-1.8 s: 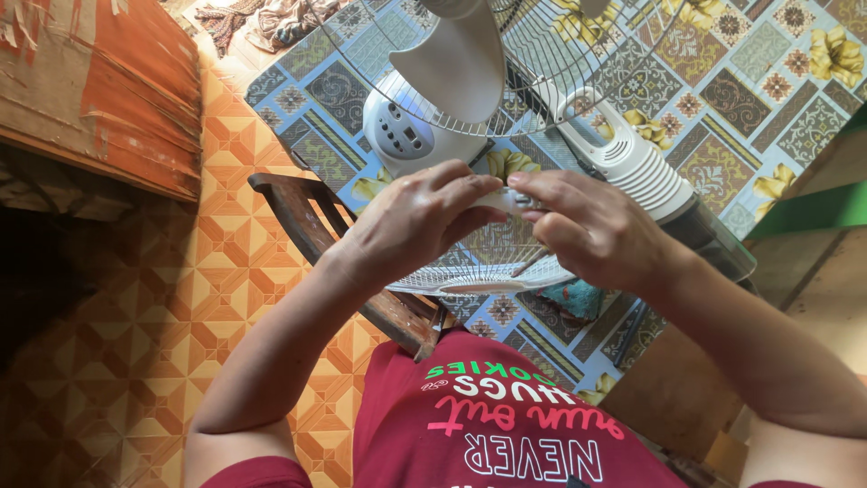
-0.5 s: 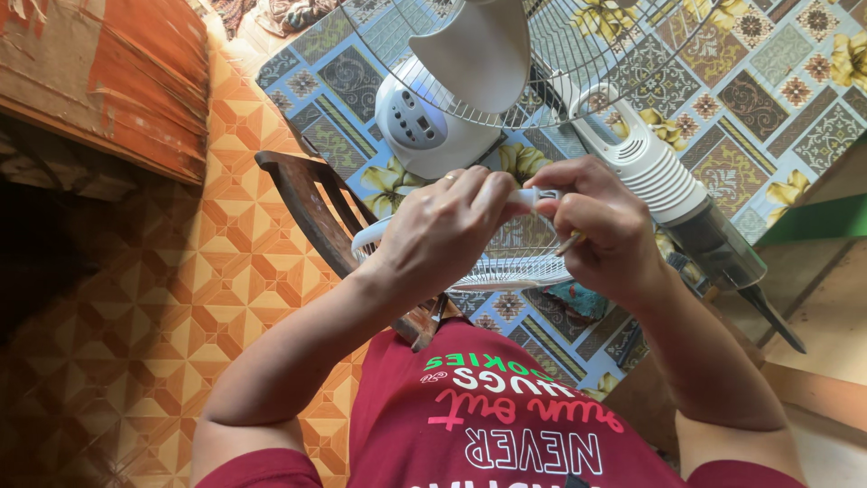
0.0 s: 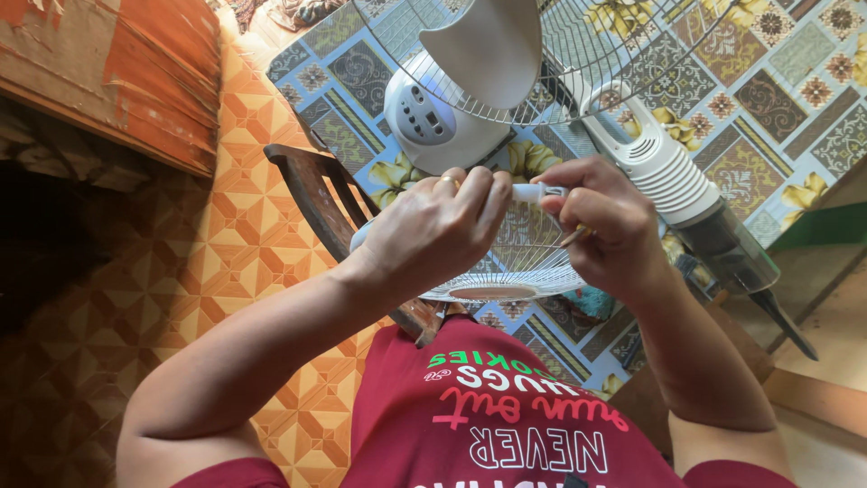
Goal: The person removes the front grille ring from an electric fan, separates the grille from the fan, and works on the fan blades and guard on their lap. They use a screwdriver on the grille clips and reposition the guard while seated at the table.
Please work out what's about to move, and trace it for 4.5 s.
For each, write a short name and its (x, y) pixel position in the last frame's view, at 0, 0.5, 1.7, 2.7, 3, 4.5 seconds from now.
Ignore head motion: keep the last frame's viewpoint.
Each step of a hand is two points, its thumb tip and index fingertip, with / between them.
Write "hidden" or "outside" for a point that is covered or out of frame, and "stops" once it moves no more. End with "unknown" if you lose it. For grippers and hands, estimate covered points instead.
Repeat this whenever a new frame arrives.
white wire front fan grille with plastic rim ring: (490, 258) (510, 292) (492, 293) (495, 299) (506, 302) (527, 272)
small yellow-handled screwdriver: (577, 236) (581, 304) (553, 319) (592, 351) (577, 359) (718, 318)
left hand: (487, 211)/(492, 178) (487, 257)/(495, 227) (456, 258)/(444, 246) (446, 279)/(465, 255) (492, 288)/(523, 257) (382, 233)/(397, 233)
right hand: (568, 213)/(575, 226) (553, 278)/(586, 279) (554, 294)/(549, 283) (586, 317)/(602, 312) (591, 320)/(610, 313) (688, 288)/(690, 303)

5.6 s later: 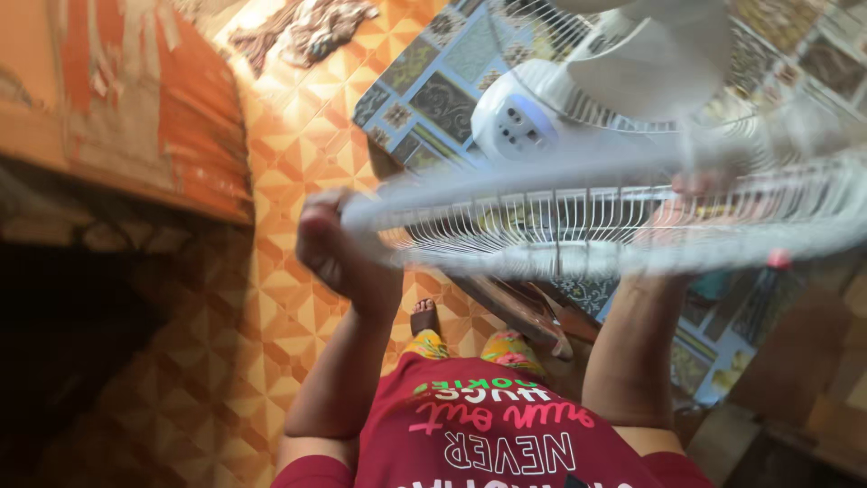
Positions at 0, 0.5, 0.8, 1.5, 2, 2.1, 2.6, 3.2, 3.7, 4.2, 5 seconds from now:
white wire front fan grille with plastic rim ring: (610, 214) (687, 97) (672, 66) (691, 8) (688, 7) (687, 10) (678, 9) outside outside outside outside
small yellow-handled screwdriver: hidden hidden outside (861, 148) (865, 155) (861, 160) (855, 148) (848, 166) (846, 140) outside outside
left hand: (315, 227)/(356, 220) (490, 48)/(461, 26) unknown
right hand: (775, 194)/(746, 181) outside outside outside/(856, 107) outside/(834, 126) outside/(835, 131) (857, 125)/(849, 125) (835, 116)/(816, 161) (826, 93)/(841, 124) (847, 79)/(862, 119) outside

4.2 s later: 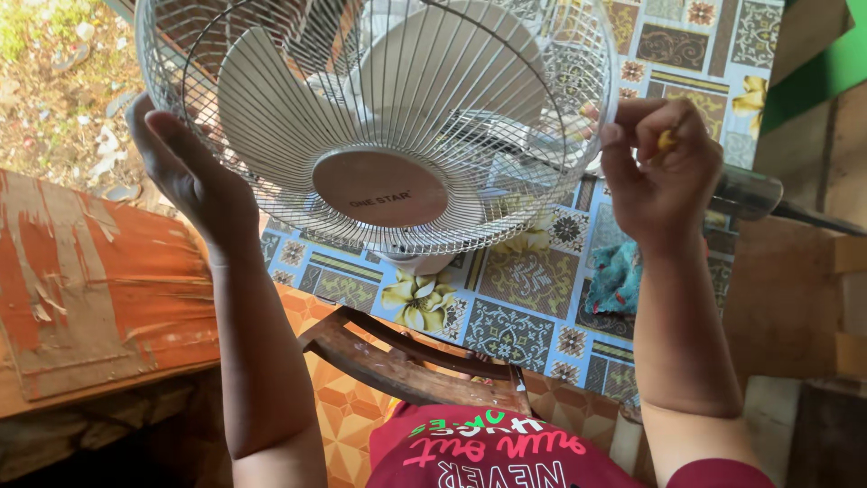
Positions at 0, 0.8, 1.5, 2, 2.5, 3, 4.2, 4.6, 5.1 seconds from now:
white wire front fan grille with plastic rim ring: (379, 129) (422, 124) (422, 109) (422, 119) (435, 111) (431, 106) (443, 147) (456, 170) (441, 198)
small yellow-handled screwdriver: (667, 141) (709, 182) hidden hidden hidden (702, 183) hidden hidden hidden
left hand: (154, 125)/(173, 97) (179, 110)/(207, 112) (178, 107)/(223, 101) (165, 99)/(219, 109) (175, 106)/(199, 84) (186, 100)/(218, 91) (159, 113)/(196, 113) (180, 127)/(198, 120) (209, 188)/(213, 167)
right hand: (609, 126)/(641, 155) (676, 143)/(676, 175) (655, 163)/(705, 131) (651, 176)/(683, 142) (670, 192)/(722, 176) (654, 173)/(689, 164) (701, 194)/(694, 174) (720, 212)/(706, 198) (655, 198)/(644, 184)

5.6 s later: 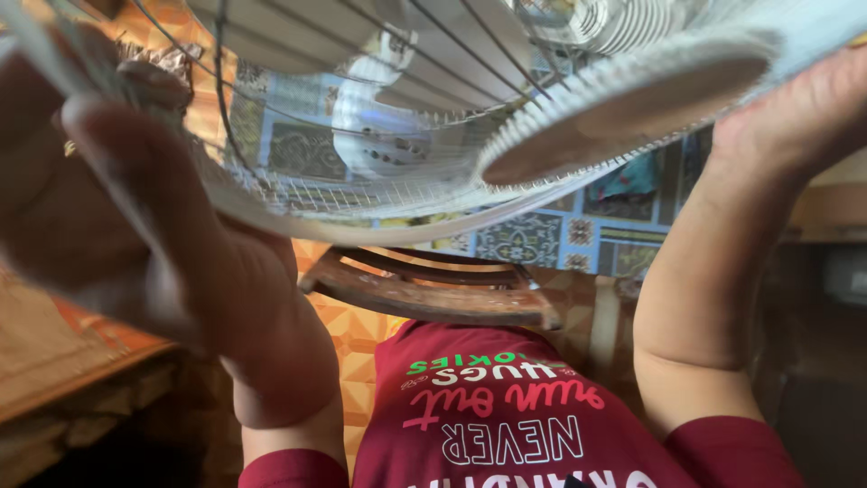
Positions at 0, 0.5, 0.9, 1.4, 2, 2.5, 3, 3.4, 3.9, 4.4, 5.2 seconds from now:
white wire front fan grille with plastic rim ring: (542, 108) (626, 236) (535, 221) (519, 228) (535, 208) (542, 200) (547, 194) (543, 197) (543, 199) (541, 201) (534, 192)
small yellow-handled screwdriver: hidden (769, 155) (675, 176) (648, 127) (593, 97) (582, 83) (588, 75) (577, 85) (577, 89) (630, 130) (652, 164)
left hand: (118, 130)/(96, 72) (480, 266)/(489, 246) (446, 254)/(418, 210) (437, 277)/(424, 242) (427, 203)/(431, 203) (443, 163)/(441, 168) (447, 162)/(445, 165) (448, 165)/(444, 172) (450, 171)/(445, 176) (454, 238)/(445, 229) (446, 233)/(437, 224)
right hand: (858, 24)/(812, 17) (758, 145)/(745, 161) (646, 177)/(653, 175) (634, 124)/(642, 118) (564, 104)/(577, 108) (546, 98)/(552, 97) (549, 87)/(574, 83) (549, 91)/(541, 94) (549, 97)/(541, 99) (623, 127)/(613, 121) (610, 164)/(636, 161)

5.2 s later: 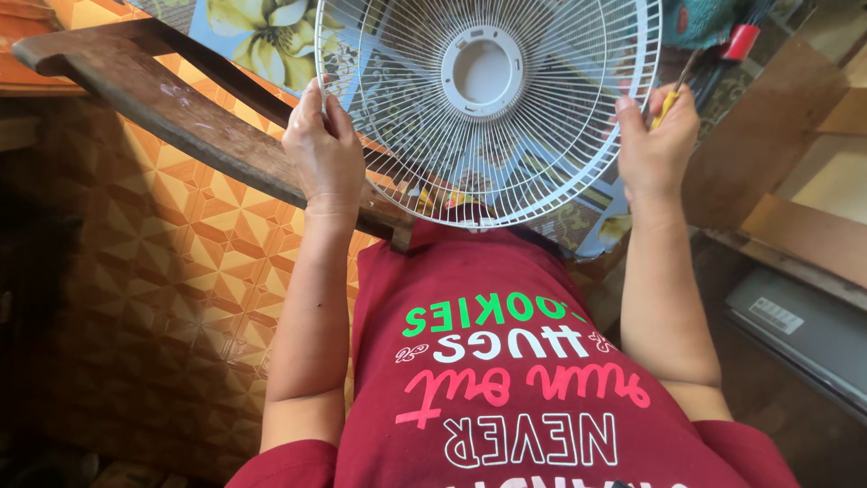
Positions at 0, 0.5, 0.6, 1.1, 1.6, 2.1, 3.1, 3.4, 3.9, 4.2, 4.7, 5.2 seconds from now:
white wire front fan grille with plastic rim ring: (484, 72) (488, 62) (488, 59) (489, 62) (489, 63) (490, 70) (492, 76) (497, 77) (497, 75) (504, 53) (509, 59) (518, 54)
small yellow-handled screwdriver: (669, 102) (707, 37) (712, 10) outside outside (711, 6) (707, 36) (694, 96) (652, 171) (662, 152) (596, 185) (578, 183)
left hand: (329, 82)/(322, 62) (343, 43)/(333, 25) outside outside/(340, 8) outside/(344, 30) (303, 3)/(340, 41) (338, 117)/(322, 84) (362, 164)/(340, 128) (386, 182)/(335, 127) (379, 162)/(327, 99) (384, 145)/(324, 76) (397, 140)/(338, 74)
right hand: (615, 75)/(650, 86) outside/(684, 15) outside outside outside outside (664, 17)/(684, 32) (653, 97)/(675, 101) (603, 149)/(636, 159) (629, 114)/(652, 132) (543, 189)/(579, 174) (540, 174)/(549, 171)

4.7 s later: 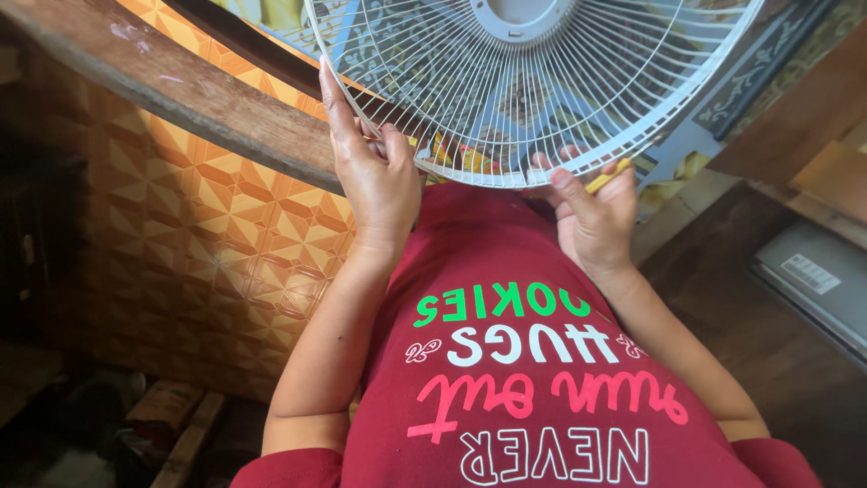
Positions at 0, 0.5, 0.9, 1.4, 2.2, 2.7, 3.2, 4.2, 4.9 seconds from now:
white wire front fan grille with plastic rim ring: (526, 27) (537, 21) (533, 29) (542, 24) (540, 24) (539, 5) (542, 11) (811, 221) (673, 302)
small yellow-handled screwdriver: (616, 171) (596, 171) (605, 179) (626, 187) (656, 184) (663, 157) (669, 154) outside outside
left hand: (385, 129)/(314, 58) (399, 123)/(331, 52) (453, 136)/(412, 81) (526, 192)/(533, 174) (530, 180)/(519, 183) (535, 166)/(542, 143) (553, 162)/(543, 151) (804, 260)/(627, 220) (729, 434)/(828, 257)
right hand: (558, 173)/(599, 156) (555, 161)/(565, 156) (560, 175)/(588, 177) (569, 185)/(608, 186) (589, 184)/(636, 181) (589, 170)/(642, 155) (600, 170)/(645, 154) outside (836, 271)/outside

